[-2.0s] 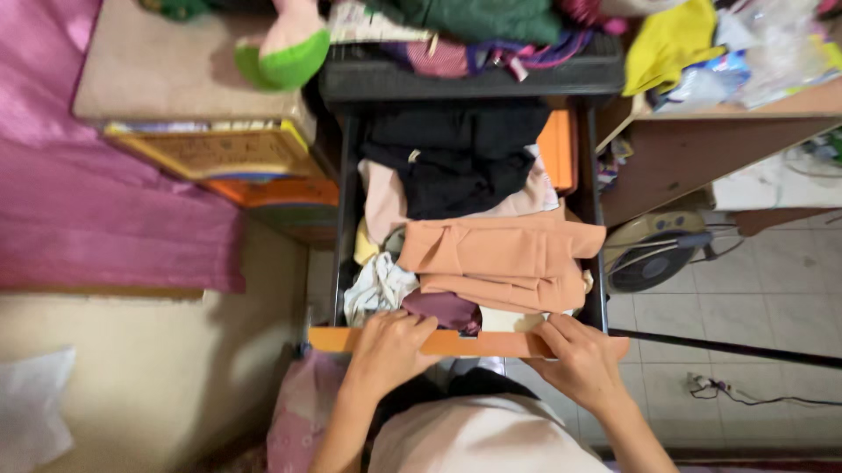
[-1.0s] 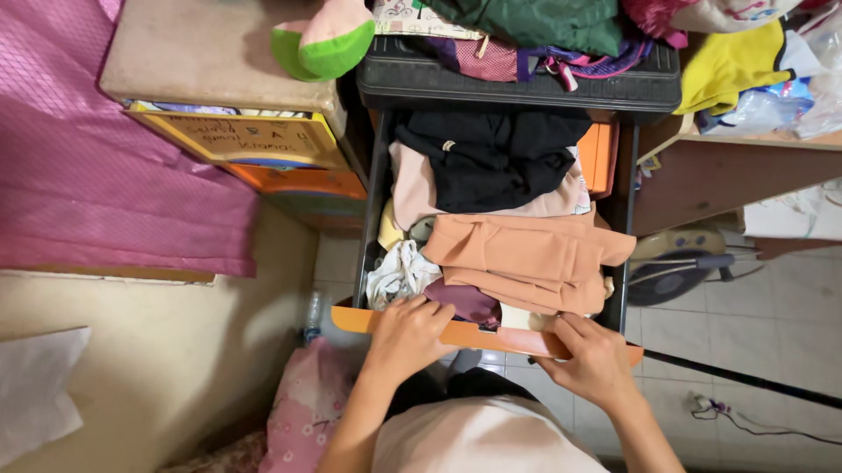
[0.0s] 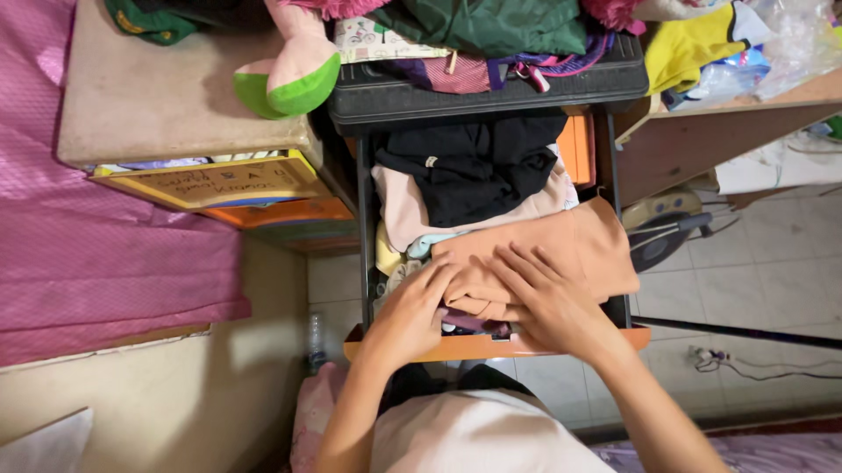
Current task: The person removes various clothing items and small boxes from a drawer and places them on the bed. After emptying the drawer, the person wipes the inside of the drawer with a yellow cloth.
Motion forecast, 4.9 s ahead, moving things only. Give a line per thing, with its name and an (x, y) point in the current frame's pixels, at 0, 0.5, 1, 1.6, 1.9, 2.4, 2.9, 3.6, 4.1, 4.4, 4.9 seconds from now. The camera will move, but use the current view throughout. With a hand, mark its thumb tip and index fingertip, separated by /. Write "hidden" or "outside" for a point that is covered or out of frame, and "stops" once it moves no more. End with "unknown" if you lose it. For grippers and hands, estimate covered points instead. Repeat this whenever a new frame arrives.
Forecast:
folded peach garment: (537, 260) (512, 241) (563, 243) (739, 386) (769, 453) outside outside outside stops
left hand: (444, 313)/(457, 263) (443, 286)/(436, 277) (477, 297)/(460, 222) (673, 378)/(676, 352) (718, 406)/(715, 389) outside outside outside (683, 437)/(689, 436) (564, 394)/(576, 388) (423, 353)/(428, 337)
right hand: (520, 317)/(496, 262) (519, 255)/(511, 235) (624, 279)/(587, 230) (789, 441)/(793, 382) outside/(760, 464) outside outside outside (760, 461)/(778, 447) (628, 391)/(642, 366) (438, 292)/(415, 233)

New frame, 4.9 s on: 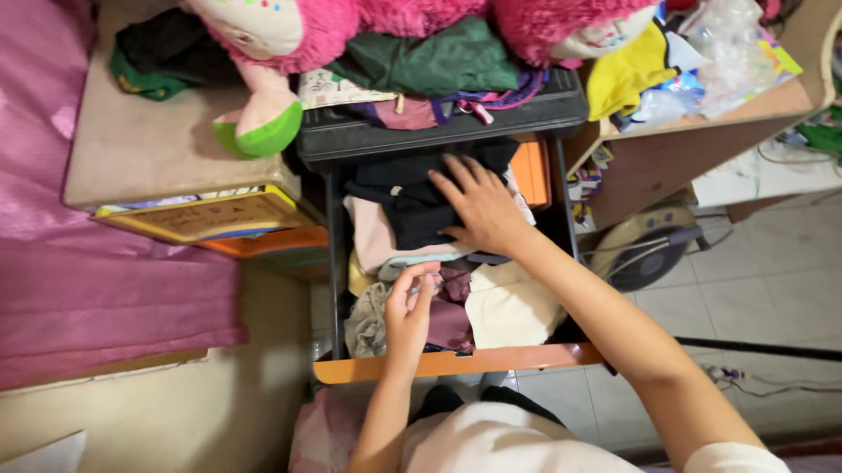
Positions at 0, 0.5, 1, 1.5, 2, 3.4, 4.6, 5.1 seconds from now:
stack of black and pale pink clothes: (428, 204) (442, 198) (443, 190) (477, 260) (583, 318) outside outside outside
left hand: (430, 279)/(436, 268) (428, 271)/(430, 259) (425, 270)/(428, 260) (370, 259)/(422, 247) (527, 320)/(524, 282) outside outside (426, 436)/(433, 412)
right hand: (447, 230)/(434, 171) (470, 222)/(455, 197) (466, 217)/(441, 182) (528, 303)/(499, 263) (608, 385)/(599, 351) outside outside (502, 425)/(497, 393)

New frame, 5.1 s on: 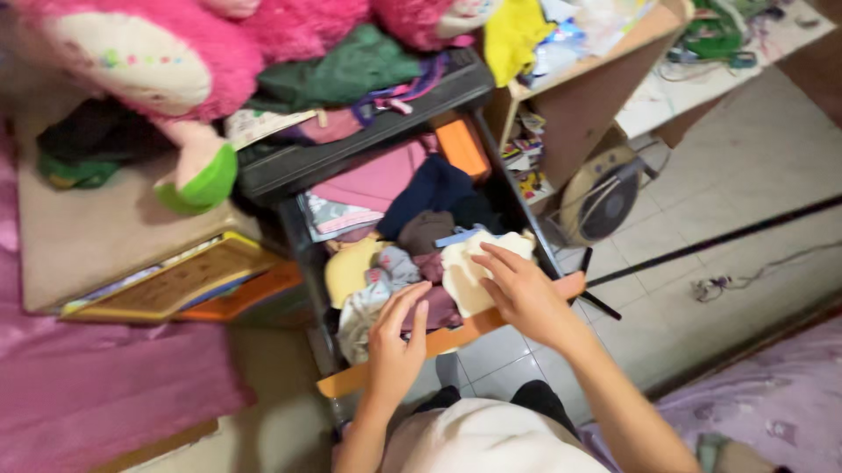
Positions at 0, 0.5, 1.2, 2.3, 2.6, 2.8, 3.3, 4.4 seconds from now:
cream undergarment: (476, 269) (489, 273) (494, 262) (504, 194) (495, 206) (497, 201) (462, 207) outside
maroon bra: (437, 302) (437, 302) (437, 302) (512, 234) (503, 247) (504, 247) (431, 266) outside
dark brown bra: (426, 233) (426, 233) (426, 233) (426, 233) (456, 264) (448, 270) (423, 254) (668, 470)
left hand: (424, 305)/(426, 286) (407, 320)/(402, 297) (394, 334)/(418, 294) (440, 258)/(429, 226) (457, 282)/(446, 244) (449, 263)/(447, 245) (427, 218)/(447, 223) outside
right hand: (485, 284)/(474, 256) (469, 310)/(473, 248) (508, 283)/(504, 249) (504, 243)/(518, 197) (505, 267)/(502, 214) (507, 265)/(507, 211) (451, 262)/(437, 238) outside

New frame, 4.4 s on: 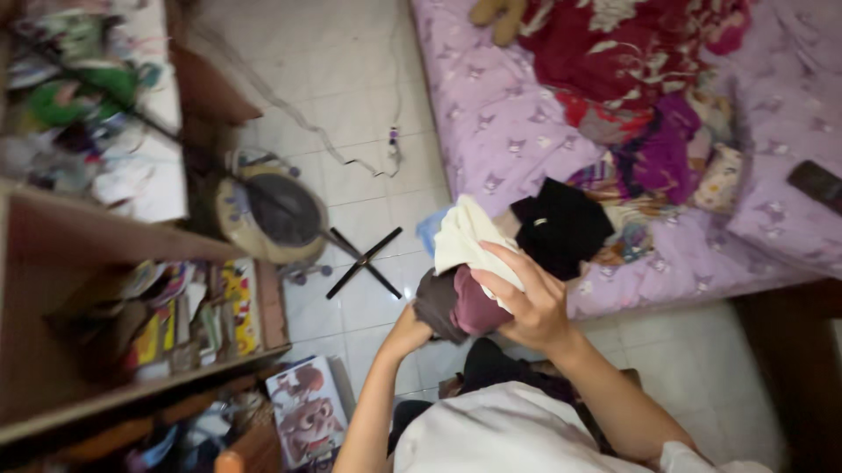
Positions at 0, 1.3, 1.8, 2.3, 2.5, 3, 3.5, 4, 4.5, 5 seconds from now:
cream undergarment: (471, 243) (525, 144) (521, 154) stops
maroon bra: (478, 305) (514, 166) (528, 177) (528, 177) (528, 177) hidden hidden hidden hidden hidden
dark brown bra: (438, 302) (508, 169) stops
left hand: (449, 316)/(452, 295) (503, 218)/(499, 216) (461, 228)/(465, 223) (344, 413)/(342, 389) outside outside outside outside outside outside
right hand: (482, 293)/(476, 269) (517, 193)/(514, 170) (468, 218)/(458, 206) (335, 408)/(319, 409) outside outside outside outside outside outside

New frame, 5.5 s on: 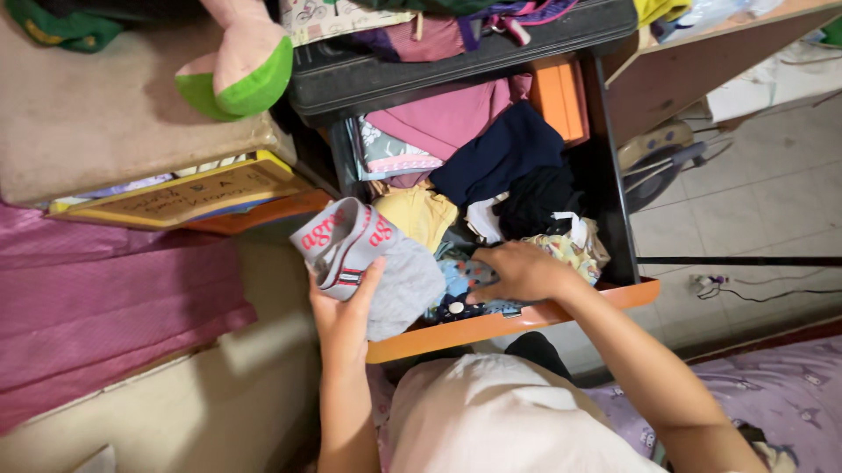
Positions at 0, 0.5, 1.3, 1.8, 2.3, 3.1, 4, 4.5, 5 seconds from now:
grey underwear with red lettering: (379, 265) (388, 269) (411, 277) hidden hidden hidden hidden hidden hidden
light blue patterned shorts: (471, 279) (475, 282) (469, 240) (411, 273) (420, 272) (427, 272) (516, 331) (648, 344) (776, 356)
folded navy garment: (500, 155) (500, 155) (500, 155) (500, 155) (469, 166) (470, 177) (554, 249) (563, 259) (675, 406)
left hand: (379, 263)/(344, 235) (389, 265)/(361, 241) (416, 259)/(412, 230) (404, 264)/(391, 243) (413, 261)/(394, 238) (420, 261)/(401, 235) (525, 258)/(520, 218) (557, 256)/(558, 235) (753, 436)/(758, 389)
right hand: (476, 302)/(481, 267) (469, 314)/(472, 282) (482, 247)/(495, 215) (534, 210)/(546, 177) (468, 188)/(505, 164) (490, 189)/(487, 155) (615, 234)/(658, 207) (600, 287)/(625, 266) (717, 437)/(708, 405)

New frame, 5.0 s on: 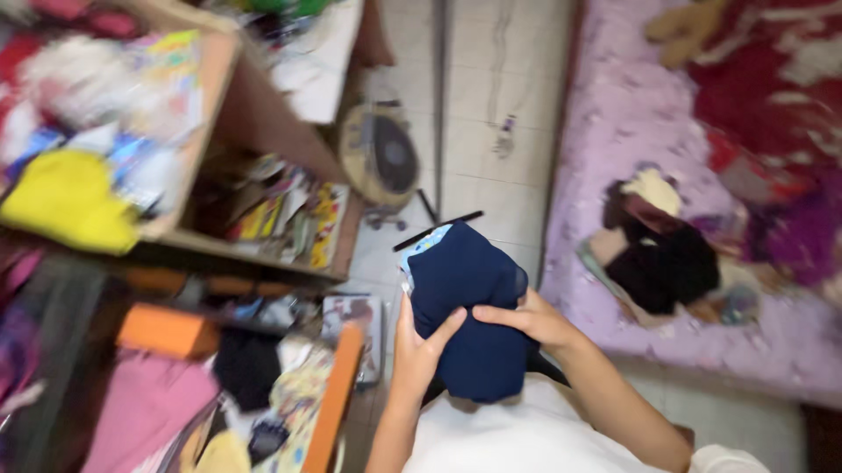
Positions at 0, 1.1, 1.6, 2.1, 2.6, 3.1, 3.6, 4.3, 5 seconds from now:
folded navy garment: (471, 309) (696, 350) (675, 339) (675, 339) hidden hidden hidden hidden hidden
small black undergarment: (247, 368) (247, 368) (247, 368) (247, 368) (247, 368) (247, 368) (246, 415) outside outside
left hand: (461, 313)/(438, 277) (713, 349)/(719, 319) (680, 355)/(677, 335) (603, 269)/(602, 252) (397, 412)/(390, 389) outside outside outside outside
right hand: (482, 313)/(472, 288) (718, 346)/(703, 355) (714, 338)/(733, 347) (611, 258)/(606, 243) (411, 380)/(388, 358) (247, 453)/outside (255, 409)/(211, 416) outside (210, 420)/(165, 415)

